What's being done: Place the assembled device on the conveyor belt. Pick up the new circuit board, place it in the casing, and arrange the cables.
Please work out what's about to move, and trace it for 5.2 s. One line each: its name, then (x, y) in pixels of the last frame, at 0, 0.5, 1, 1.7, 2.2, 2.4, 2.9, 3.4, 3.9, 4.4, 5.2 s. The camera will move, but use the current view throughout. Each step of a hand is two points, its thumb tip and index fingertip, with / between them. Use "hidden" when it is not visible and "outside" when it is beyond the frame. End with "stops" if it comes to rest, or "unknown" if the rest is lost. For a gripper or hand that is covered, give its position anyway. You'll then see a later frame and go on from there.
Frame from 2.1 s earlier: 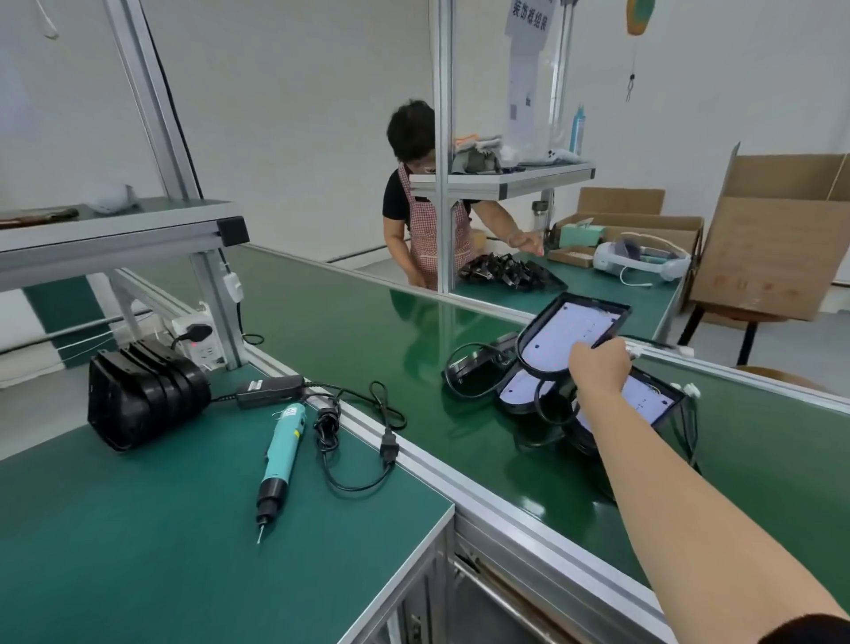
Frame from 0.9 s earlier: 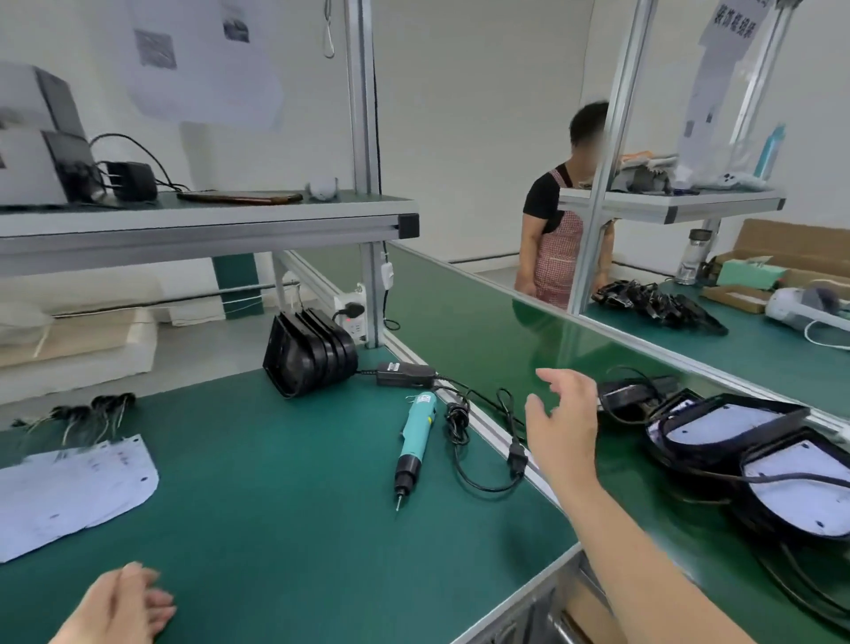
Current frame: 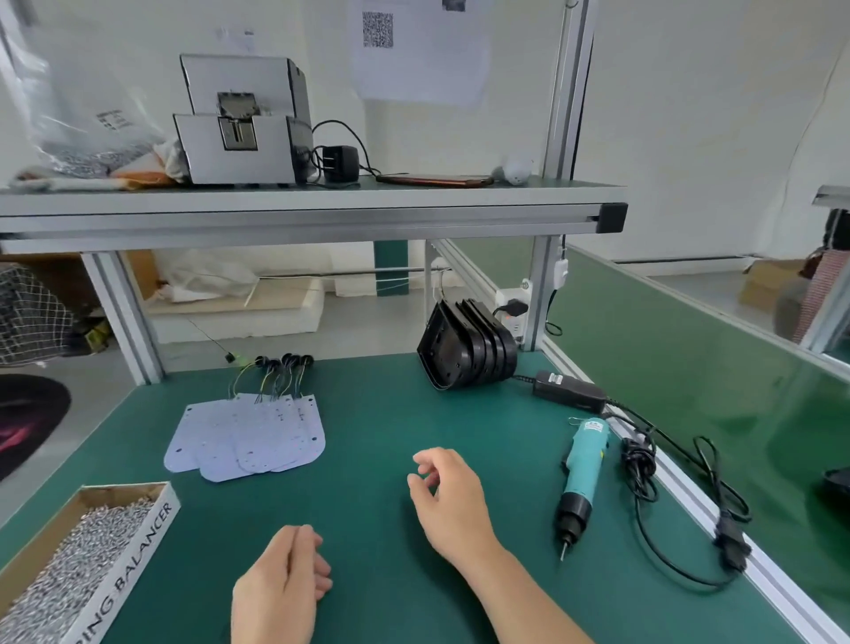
black plastic casing: (441, 347) (441, 347) (439, 332) (437, 355) (429, 375) (406, 394) (377, 477) (376, 500) (378, 491) (379, 502) (375, 591)
white LED circuit board with cable: (286, 433) (286, 433) (286, 433) (286, 433) (286, 433) (286, 433) (286, 433) (286, 433) (283, 440) (271, 459) (265, 579)
stack of black casings: (475, 344) (475, 344) (475, 344) (493, 354) (500, 382) (473, 390) stops
left hand: (301, 533)/(324, 550) (402, 423)/(405, 423) (490, 334)/(454, 345) (484, 374)/(467, 365) (484, 390)/(458, 383) (451, 404)/(433, 403) (445, 569)/(414, 530) (299, 391)/(243, 393) (308, 408)/(264, 399) (308, 400)/(277, 395) (231, 533)/(236, 471)
right hand: (413, 474)/(410, 460) (426, 473)/(415, 477) (429, 471)/(418, 471) (452, 454)/(439, 449) (469, 448)/(477, 418) (469, 451)/(482, 417) (417, 463)/(430, 445) (420, 484)/(422, 451) (421, 483)/(420, 453) (425, 476)/(421, 446) (417, 529)/(420, 489)

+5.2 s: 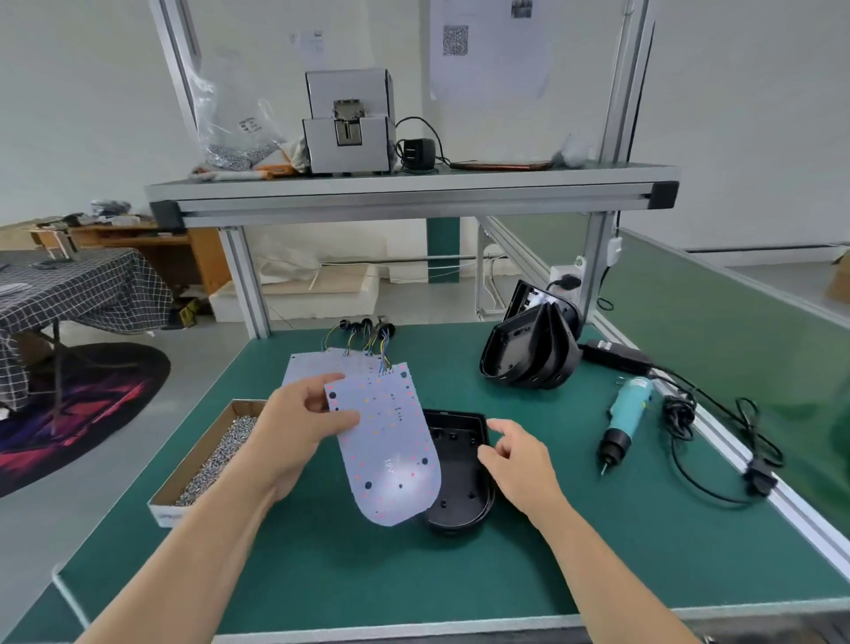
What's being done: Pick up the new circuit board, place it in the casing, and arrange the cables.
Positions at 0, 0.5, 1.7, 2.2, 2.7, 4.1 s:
black plastic casing: (457, 469) (450, 499) stops
white LED circuit board with cable: (384, 445) (415, 484) (423, 430) (423, 302) (343, 318) (391, 490)
left hand: (355, 420)/(355, 381) (405, 445)/(419, 442) (411, 401)/(413, 409) (382, 252)/(395, 238) (305, 286)/(331, 278) (402, 476)/(405, 491)
right hand: (482, 447)/(484, 420) (470, 436)/(517, 372) (504, 289)/(480, 297) (416, 418)/(418, 377) (459, 377)/(475, 412) (484, 398)/(475, 404)

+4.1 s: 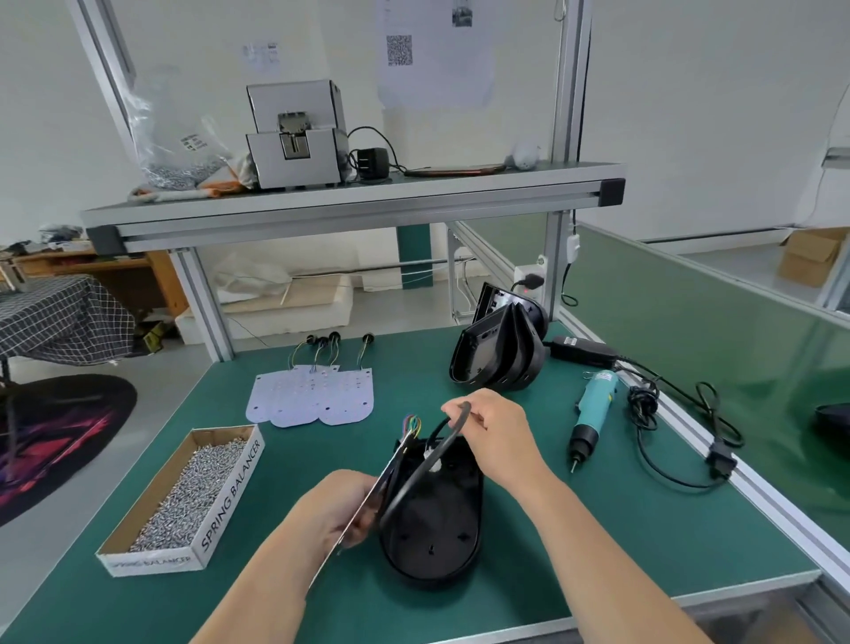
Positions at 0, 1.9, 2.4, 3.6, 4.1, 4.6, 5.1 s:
black plastic casing: (433, 509) (350, 436) (365, 450) (374, 443) (384, 444) (401, 423) (404, 405)
white LED circuit board with cable: (361, 509) (267, 482) (304, 488) (305, 485) (318, 489) (350, 489) (364, 485)
left hand: (375, 492)/(375, 508) (315, 399)/(305, 445) (323, 405)/(311, 441) (322, 387)/(306, 428) (329, 391)/(314, 432) (362, 379)/(369, 389) (369, 386)/(375, 386)
right hand: (450, 406)/(442, 412) (531, 431)/(526, 425) (311, 521)/(366, 443) (440, 348)/(449, 344) (447, 367)/(449, 333) (403, 377)/(411, 372) (396, 385)/(412, 369)

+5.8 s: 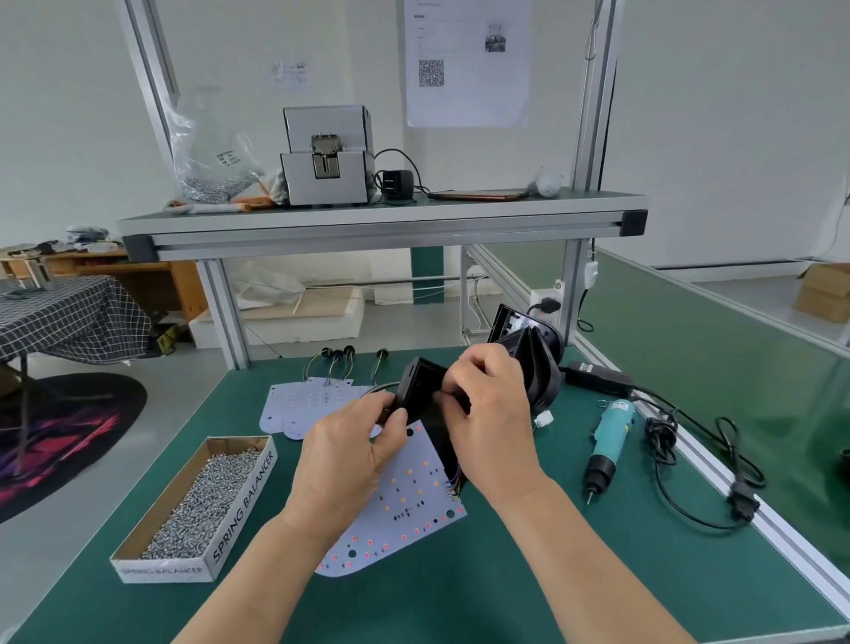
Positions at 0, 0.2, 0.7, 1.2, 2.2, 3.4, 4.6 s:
black plastic casing: (432, 425) (439, 444) (425, 433) (425, 440) (418, 442) (412, 524) (418, 527)
white LED circuit board with cable: (392, 505) (379, 516) (395, 526) (399, 526) (393, 525) (410, 524) (417, 527)
left hand: (400, 404)/(400, 409) (395, 420)/(394, 424) (386, 428)/(403, 415) (369, 456)/(401, 431) (361, 456)/(381, 428) (393, 466)/(397, 446) (398, 460)/(401, 439)
right hand: (449, 394)/(455, 389) (438, 411)/(439, 379) (440, 396)/(433, 386) (437, 409)/(438, 401) (437, 523)/(441, 516) (501, 479)/(508, 453) (503, 443)/(473, 442)

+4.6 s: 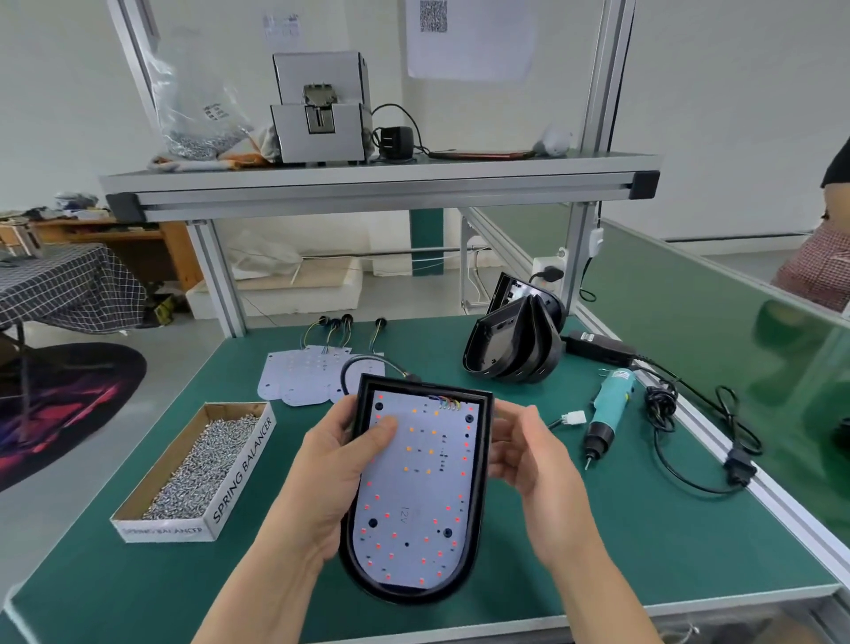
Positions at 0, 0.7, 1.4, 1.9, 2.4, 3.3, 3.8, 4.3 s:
black plastic casing: (417, 489) (428, 484) (412, 494) (391, 480) (381, 496) (384, 527) (390, 492) (401, 457)
left hand: (397, 423)/(400, 403) (419, 424)/(416, 395) (408, 446)/(407, 405) (349, 452)/(344, 434) (328, 479)/(337, 441) (366, 460)/(374, 442) (376, 448)/(380, 445) (399, 429)/(398, 396)
right hand: (504, 408)/(473, 407) (462, 424)/(462, 429) (407, 369)/(393, 334) (436, 398)/(443, 400) (399, 438)/(419, 449) (362, 449)/(381, 464) (393, 416)/(413, 432) (402, 406)/(418, 426)

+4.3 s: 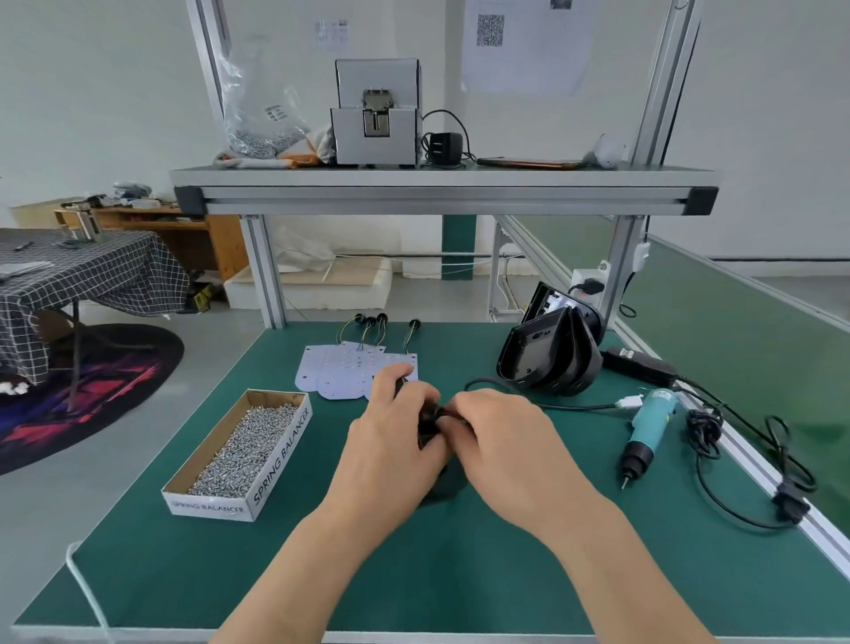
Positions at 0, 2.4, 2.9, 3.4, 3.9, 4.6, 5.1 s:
black plastic casing: (441, 458) (417, 474) (481, 472) (471, 484) (478, 493) stops
white LED circuit board with cable: hidden (410, 412) (473, 482) (474, 496) (474, 509) (474, 502) (476, 498)
left hand: (439, 430)/(440, 397) (439, 410)/(455, 424) (476, 451)/(474, 425) (457, 472)/(473, 453) (476, 467)/(480, 451) (453, 452)/(450, 449) (430, 423)/(419, 447)
right hand: (445, 408)/(459, 429) (460, 422)/(457, 423) (469, 496)/(456, 387) (452, 492)/(457, 452) (464, 468)/(469, 449) (502, 495)/(504, 446) (502, 488)/(503, 447)

